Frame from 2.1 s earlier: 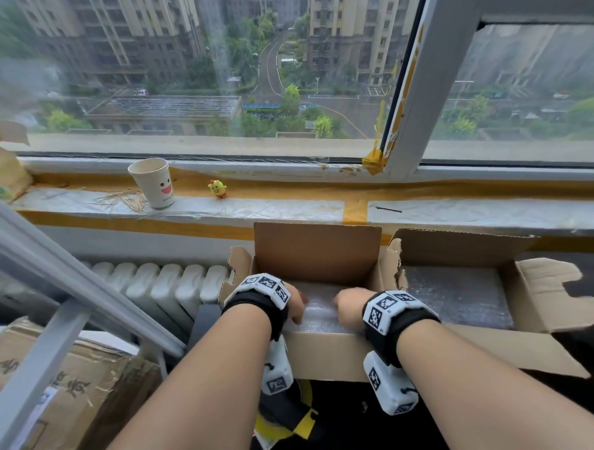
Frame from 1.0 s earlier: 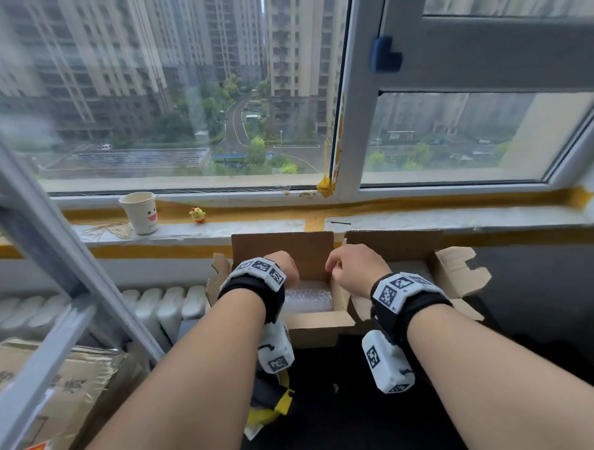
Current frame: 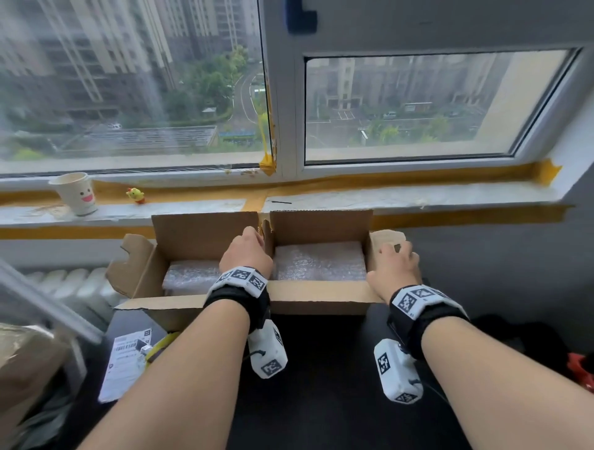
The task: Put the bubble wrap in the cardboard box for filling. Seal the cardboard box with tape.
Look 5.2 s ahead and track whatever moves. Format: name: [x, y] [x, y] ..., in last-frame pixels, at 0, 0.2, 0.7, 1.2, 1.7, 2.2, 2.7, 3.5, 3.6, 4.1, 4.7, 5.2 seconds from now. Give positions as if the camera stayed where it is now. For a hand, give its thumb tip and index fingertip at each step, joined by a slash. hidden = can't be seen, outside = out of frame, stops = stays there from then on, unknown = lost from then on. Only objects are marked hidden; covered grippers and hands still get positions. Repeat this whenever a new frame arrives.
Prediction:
cardboard box with serrated flaps: [320, 266] [321, 266] [324, 269] [346, 304] [328, 355] [331, 360] [329, 357] [327, 370] [326, 364] [329, 361] [322, 364] [287, 390]
black and yellow utility knife: [148, 351] [148, 351] [148, 351] [148, 351] [148, 351] [148, 351] [148, 351] [148, 351] [148, 351] [148, 351] [148, 351] [151, 363]
left hand: [255, 254]/[260, 243] [247, 255]/[253, 244] [267, 251]/[258, 249] [278, 280]/[275, 286] [264, 337]/[259, 335] [251, 341]/[270, 341] [254, 352]/[270, 344] [234, 342]/[259, 345] [234, 339]/[258, 342] [267, 293]/[269, 275] [276, 342]/[282, 335] [210, 340]/[210, 341]
right hand: [378, 272]/[384, 254] [386, 269]/[402, 237] [396, 269]/[395, 271] [425, 291]/[420, 310] [392, 318]/[397, 326] [397, 281]/[398, 308] [373, 292]/[379, 320] [357, 364]/[369, 349] [351, 348]/[369, 331] [346, 352]/[361, 312] [338, 343]/[339, 340] [262, 322]/[268, 330]

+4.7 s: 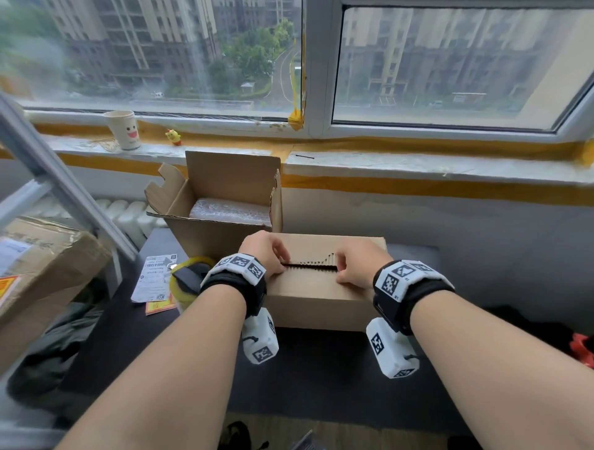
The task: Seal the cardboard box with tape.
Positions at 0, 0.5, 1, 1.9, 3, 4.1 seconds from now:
cardboard box with serrated flaps: [320, 283] [290, 287] [289, 277] stops
yellow tape roll: [192, 281] [192, 281] [192, 281] [199, 284] [187, 279] [251, 206]
black and yellow utility knife: [190, 279] [191, 280] [192, 281] [234, 280] [239, 306] [231, 304]
left hand: [282, 268]/[289, 262] [226, 254]/[226, 254] [145, 279]/[148, 281] [191, 280]/[178, 283] [179, 273]/[173, 275] [202, 194]/[208, 199]
right hand: [338, 276]/[340, 273] [272, 244]/[276, 248] [184, 272]/[190, 270] [223, 305]/[238, 293] [235, 289]/[238, 290] [268, 203]/[269, 182]

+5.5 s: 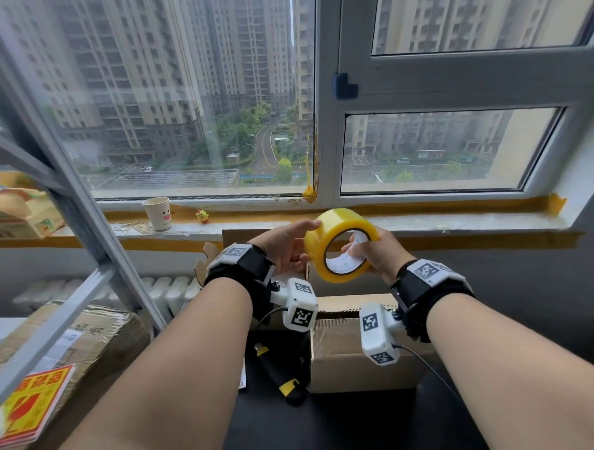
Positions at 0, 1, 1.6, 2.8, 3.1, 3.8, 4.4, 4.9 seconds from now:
yellow tape roll: [341, 245] [327, 268] [333, 268] [344, 268] [348, 269] [356, 278] [351, 269] [358, 267]
left hand: [320, 223]/[320, 238] [312, 244]/[305, 249] [321, 252]/[318, 257] [318, 241]/[325, 241] [320, 241]/[328, 243] [328, 254]/[327, 257] [325, 233]/[329, 236] [333, 230]/[334, 233]
right hand: [354, 254]/[346, 241] [343, 273]/[340, 252] [350, 269]/[344, 248] [361, 251]/[353, 241] [364, 249]/[358, 245] [367, 255]/[362, 255] [366, 258]/[363, 264] [377, 251]/[376, 259]

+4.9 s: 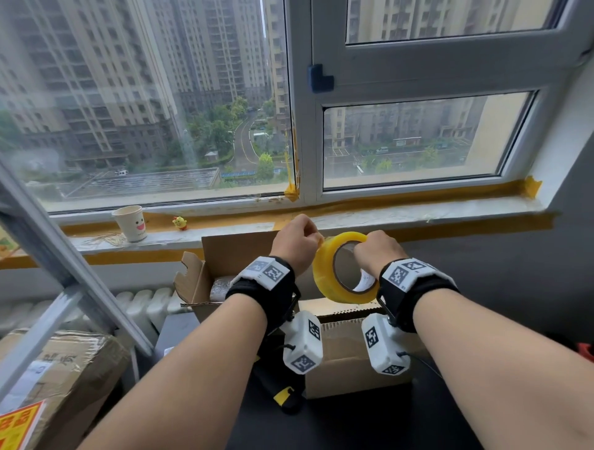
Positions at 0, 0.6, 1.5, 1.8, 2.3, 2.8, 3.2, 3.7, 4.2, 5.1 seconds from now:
cardboard box with serrated flaps: [345, 351] [345, 351] [345, 351] [349, 340] [362, 345] stops
yellow tape roll: [346, 268] [345, 264] [321, 268] [322, 270] [340, 291] [352, 287] [352, 304] [348, 308] [337, 310] [341, 312]
left hand: [318, 232]/[320, 235] [327, 233]/[327, 224] [313, 229]/[316, 232] [303, 232]/[306, 234] [306, 266]/[311, 265] [316, 297]/[317, 294] [314, 318]/[312, 318] [310, 323]/[314, 326] [282, 328]/[285, 337] [300, 337]/[294, 342]
right hand: [364, 250]/[364, 258] [361, 255]/[359, 259] [356, 275]/[353, 268] [359, 327]/[346, 292] [358, 319]/[355, 271] [368, 294]/[372, 278] [368, 308]/[367, 289] [363, 311]/[362, 290] [350, 303]/[342, 290] [344, 302]/[336, 291]

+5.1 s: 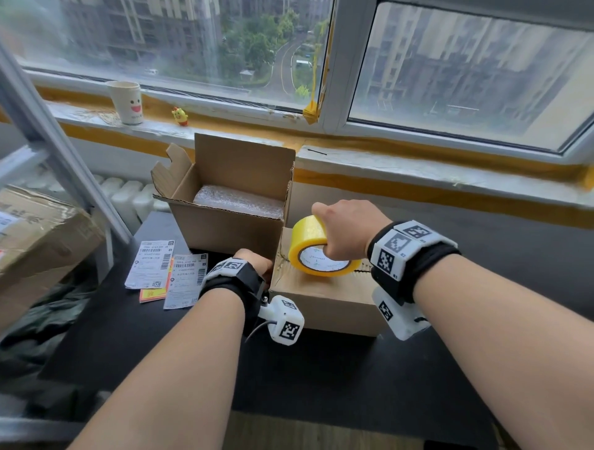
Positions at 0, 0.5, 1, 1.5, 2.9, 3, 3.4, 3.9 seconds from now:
yellow tape roll: [323, 247] [313, 242] [313, 242] [315, 243] [356, 247] [356, 247] [356, 248] [387, 252]
left hand: [276, 263]/[269, 268] [283, 256]/[277, 254] [274, 256]/[270, 257] [287, 258]/[276, 259] [282, 256]/[275, 256] [281, 255]/[277, 255] [287, 246]/[277, 261] [286, 247]/[275, 260]
right hand: [329, 238]/[324, 223] [328, 255]/[332, 225] [321, 260]/[336, 237] [337, 251]/[342, 237] [363, 252]/[376, 262] [363, 252]/[376, 263] [363, 252]/[375, 255] [415, 255]/[427, 253]

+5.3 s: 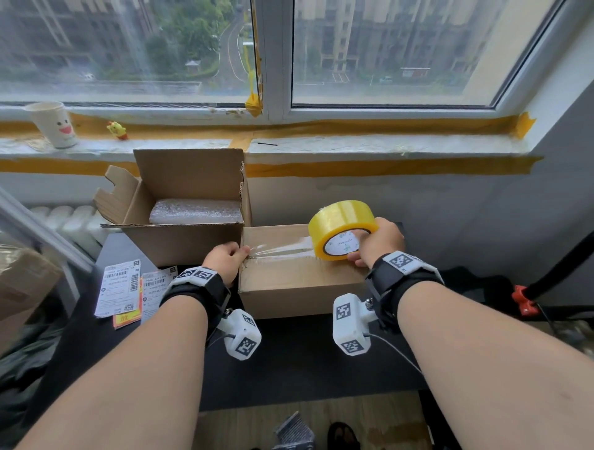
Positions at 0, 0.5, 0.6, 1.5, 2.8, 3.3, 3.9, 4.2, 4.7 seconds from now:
yellow tape roll: [343, 230] [367, 224] [366, 224] [393, 238] [387, 241] [384, 245] [379, 250] stops
left hand: [247, 245]/[238, 261] [247, 245]/[242, 262] [246, 245]/[242, 261] [245, 247]/[240, 263] [296, 246]/[276, 252] [348, 244]/[329, 242] [350, 256]/[335, 217] [358, 279]/[347, 217] [341, 248]/[308, 235]
right hand: [365, 228]/[361, 235] [378, 226]/[383, 236] [365, 227]/[376, 236] [404, 248]/[407, 244] [395, 252]/[403, 250] [392, 258]/[403, 256] [389, 257]/[389, 265] [389, 260]/[391, 266] [369, 264]/[372, 281]

